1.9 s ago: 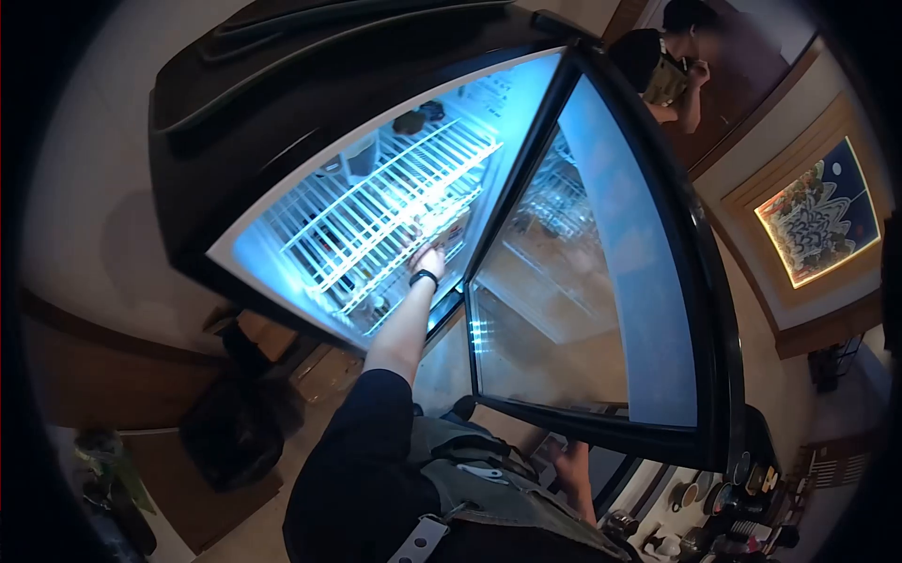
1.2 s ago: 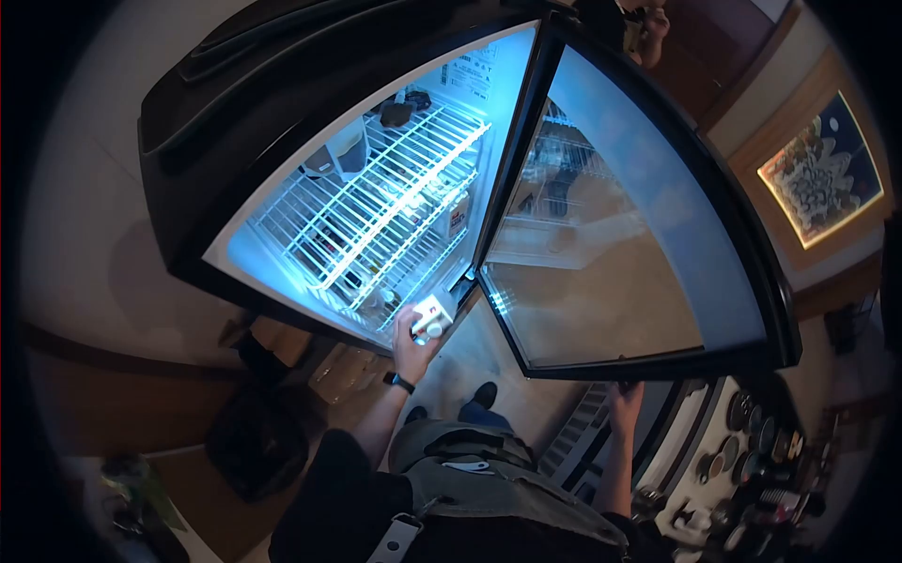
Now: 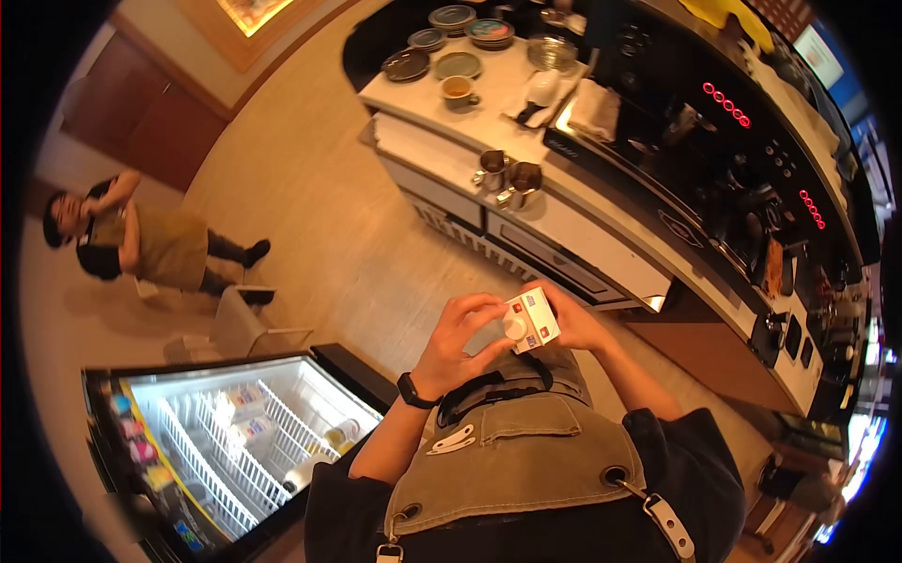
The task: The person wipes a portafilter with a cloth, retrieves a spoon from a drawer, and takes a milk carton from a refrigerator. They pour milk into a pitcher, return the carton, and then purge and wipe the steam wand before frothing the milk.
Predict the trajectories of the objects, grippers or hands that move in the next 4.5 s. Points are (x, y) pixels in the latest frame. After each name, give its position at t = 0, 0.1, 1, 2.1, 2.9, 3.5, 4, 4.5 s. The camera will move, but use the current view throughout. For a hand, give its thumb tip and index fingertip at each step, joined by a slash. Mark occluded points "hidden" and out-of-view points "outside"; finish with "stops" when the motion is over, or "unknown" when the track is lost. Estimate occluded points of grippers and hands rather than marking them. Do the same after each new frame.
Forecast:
white milk carton: (530, 320) (562, 302) (649, 318) (581, 218) (586, 219) stops
small white carton cap: (514, 328) (553, 300) (618, 248) hidden (537, 161) stops
larger steel milk pitcher: (523, 184) (523, 184) (523, 184) (540, 194) (544, 195) (547, 199) stops
left hand: (507, 341)/(509, 304) (540, 320)/(551, 289) (610, 260)/(612, 247) (510, 209)/(507, 204) (505, 207)/(515, 200) (508, 209)/(517, 201) stops
right hand: (527, 349)/(520, 298) (555, 329)/(562, 281) (626, 323)/(657, 323) (567, 245)/(605, 210) (581, 257)/(609, 205) (585, 257)/(611, 204) stops

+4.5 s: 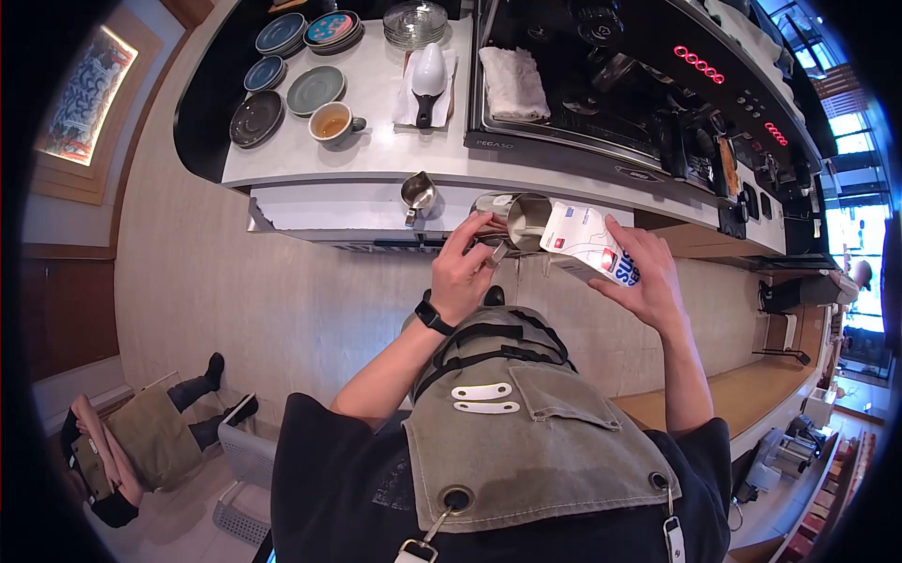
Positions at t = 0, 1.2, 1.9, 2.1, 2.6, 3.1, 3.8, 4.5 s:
white milk carton: (589, 243) (580, 235) (578, 227) (578, 224) (573, 218) (566, 220) (649, 256) (651, 276)
larger steel milk pitcher: (523, 224) (515, 218) (514, 213) (514, 213) (510, 207) (501, 199) (485, 202) (485, 202)
left hand: (490, 260)/(489, 254) (499, 250)/(481, 252) (497, 246)/(481, 247) (496, 244)/(481, 246) (495, 239)/(478, 242) (492, 228)/(477, 232) (483, 251)/(470, 256) (605, 217)/(607, 198)
right hand: (601, 285)/(610, 220) (594, 274)/(601, 207) (594, 267)/(600, 199) (595, 264)/(600, 197) (587, 259)/(594, 193) (557, 250)/(587, 194) (636, 272)/(669, 248) (638, 295)/(660, 268)

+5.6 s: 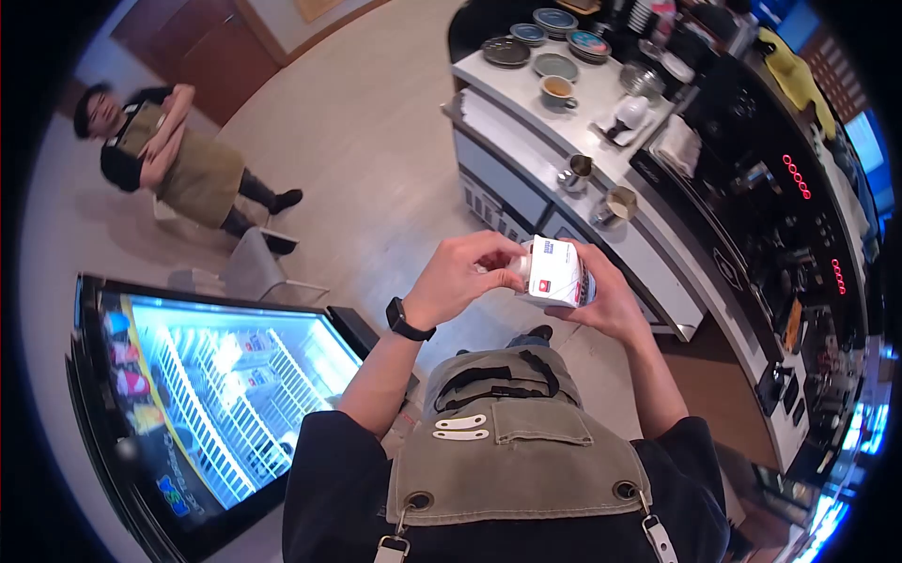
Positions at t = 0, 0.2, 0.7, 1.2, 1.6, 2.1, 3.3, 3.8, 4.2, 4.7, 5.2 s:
glass refrigerator door: (223, 404) (223, 404) (223, 404) (246, 408) (221, 341) (232, 255) (259, 348) (259, 348) hidden hidden hidden
white milk carton: (558, 273) (498, 315) (350, 453) (383, 511) (333, 455) hidden hidden hidden hidden hidden hidden
small white carton cap: (520, 265) (467, 333) (363, 458) hidden hidden hidden hidden hidden hidden hidden hidden
metal spoon: (715, 193) (715, 193) (715, 193) (715, 193) (715, 193) (715, 193) (715, 193) (715, 193) (712, 194) (687, 260) (665, 281)
left hand: (515, 283)/(522, 256) (443, 315)/(459, 303) (377, 457)/(324, 449) (386, 500)/(383, 518) (339, 441)/(329, 459) (244, 376)/(249, 378) (417, 381)/(418, 379) (641, 203)/(637, 198) (729, 170)/(729, 166) (693, 139)/(692, 139) (732, 151)/(733, 146)
right hand: (554, 313)/(564, 243) (518, 348)/(478, 276) (308, 463)/(262, 460) outside/(171, 558) (147, 518)/(149, 498) (148, 200)/(172, 207) (439, 354)/(428, 347) (720, 238)/(721, 228) (724, 213)/(726, 198) (699, 269)/(701, 255) (672, 286)/(673, 277)

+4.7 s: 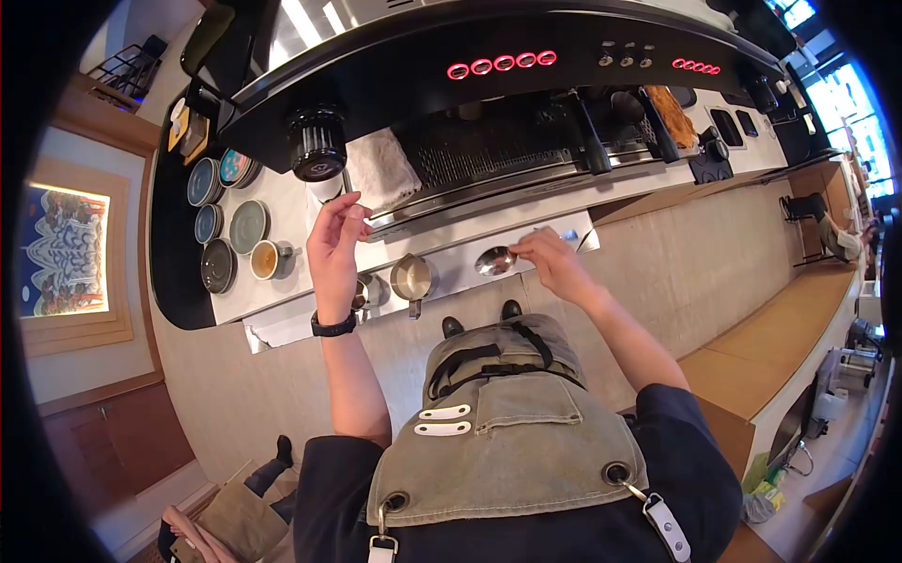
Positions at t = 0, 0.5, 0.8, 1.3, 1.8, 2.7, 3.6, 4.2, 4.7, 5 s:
white cloth: (382, 169) (382, 169) (382, 169) (382, 169) (368, 182) (300, 334) (325, 331) (388, 312) (430, 300) (457, 301)
steel steam wand: hidden hidden (397, 132) (453, 142) hidden hidden hidden hidden hidden hidden
black steam knob: (317, 145) (317, 145) (317, 145) (317, 145) (317, 145) (306, 161) (307, 147) (318, 146) stops
left hand: (358, 210)/(361, 195) (413, 100)/(409, 90) (427, 78)/(425, 70) (447, 109)/(440, 109) (418, 143)/(405, 127) (264, 356)/(273, 334) (287, 357)/(292, 328) (352, 341)/(340, 312) (366, 306)/(386, 293) (428, 324)/(429, 296)
right hand: (529, 255)/(515, 246) (530, 250)/(521, 244) (544, 247)/(538, 241) (453, 149)/(461, 134) (451, 154)/(454, 138) (314, 191)/(266, 158) (312, 192)/(280, 182) (385, 350)/(375, 329) (464, 317)/(448, 302) (485, 312)/(487, 288)

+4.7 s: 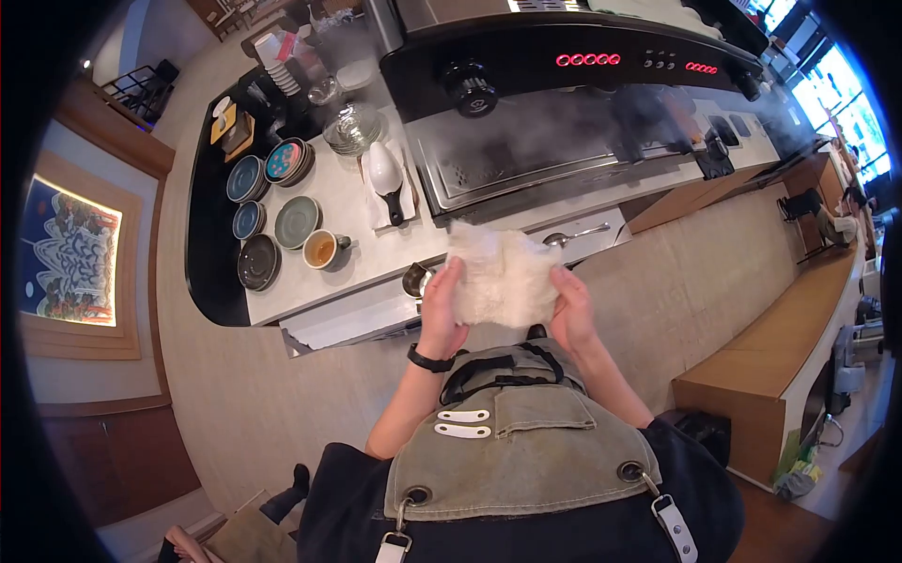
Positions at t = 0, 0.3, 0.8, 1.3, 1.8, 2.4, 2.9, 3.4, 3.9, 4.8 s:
white cloth: (503, 276) (531, 274) (521, 307) (491, 316) (467, 320) (472, 318) (487, 287) (564, 226) (499, 147) (469, 209)
steel steam wand: hidden hidden hidden hidden hidden hidden hidden (520, 137) (517, 110) (482, 141)
left hand: (460, 264)/(476, 256) (523, 277)/(517, 256) (534, 302)/(528, 287) (501, 320)/(497, 299) (471, 328)/(468, 303) (475, 326)/(473, 300) (502, 285)/(498, 255) (555, 184)/(538, 177) (530, 250)/(521, 241) (493, 298)/(489, 287)
right hand: (553, 271)/(534, 261) (571, 265)/(567, 248) (575, 273)/(578, 244) (477, 100)/(465, 84) (460, 110)/(473, 81) (451, 106)/(493, 84) (511, 108)/(475, 144) (566, 231)/(553, 214) (519, 125)/(504, 113) (486, 153)/(468, 171)

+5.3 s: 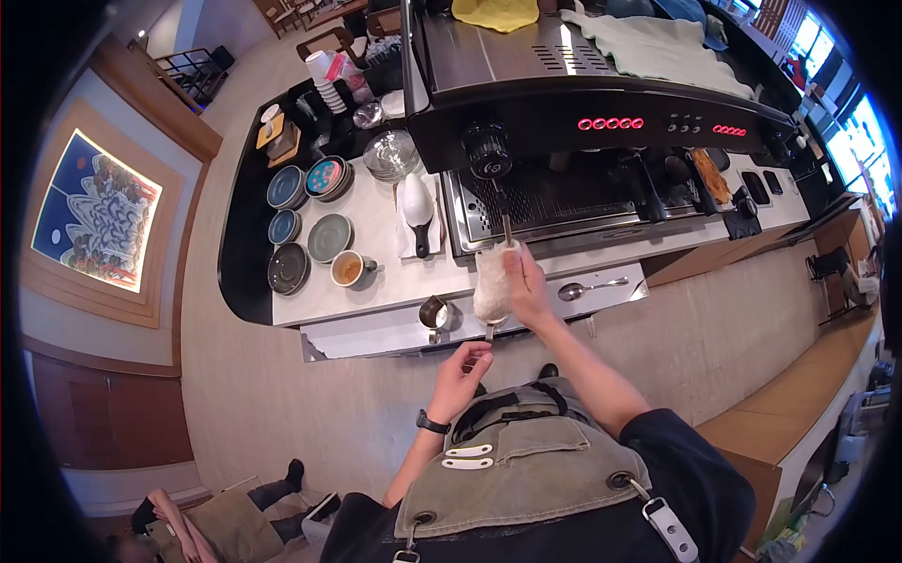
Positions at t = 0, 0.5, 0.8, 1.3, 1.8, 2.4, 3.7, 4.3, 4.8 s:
larger steel milk pitcher: (490, 318) (490, 318) (490, 318) (490, 318) (490, 318) (490, 318) (509, 306) (515, 284) (507, 283)
white cloth: (495, 283) (493, 269) (531, 270) (506, 292) (516, 308) (620, 245) (589, 197) stops
left hand: (491, 359)/(488, 349) (490, 357)/(488, 346) (494, 355)/(492, 344) (485, 347)/(483, 338) (512, 313)/(510, 298) (588, 256)/(585, 245) (514, 334)/(493, 284) (536, 320)/(500, 250) (525, 319)/(494, 249)
right hand: (510, 247)/(500, 248) (506, 232)/(497, 235) (513, 219)/(502, 245) (519, 252)/(496, 262) (523, 280)/(511, 285) (623, 234)/(625, 216) (534, 296)/(524, 292) (545, 273)/(534, 264) (538, 275)/(526, 267)

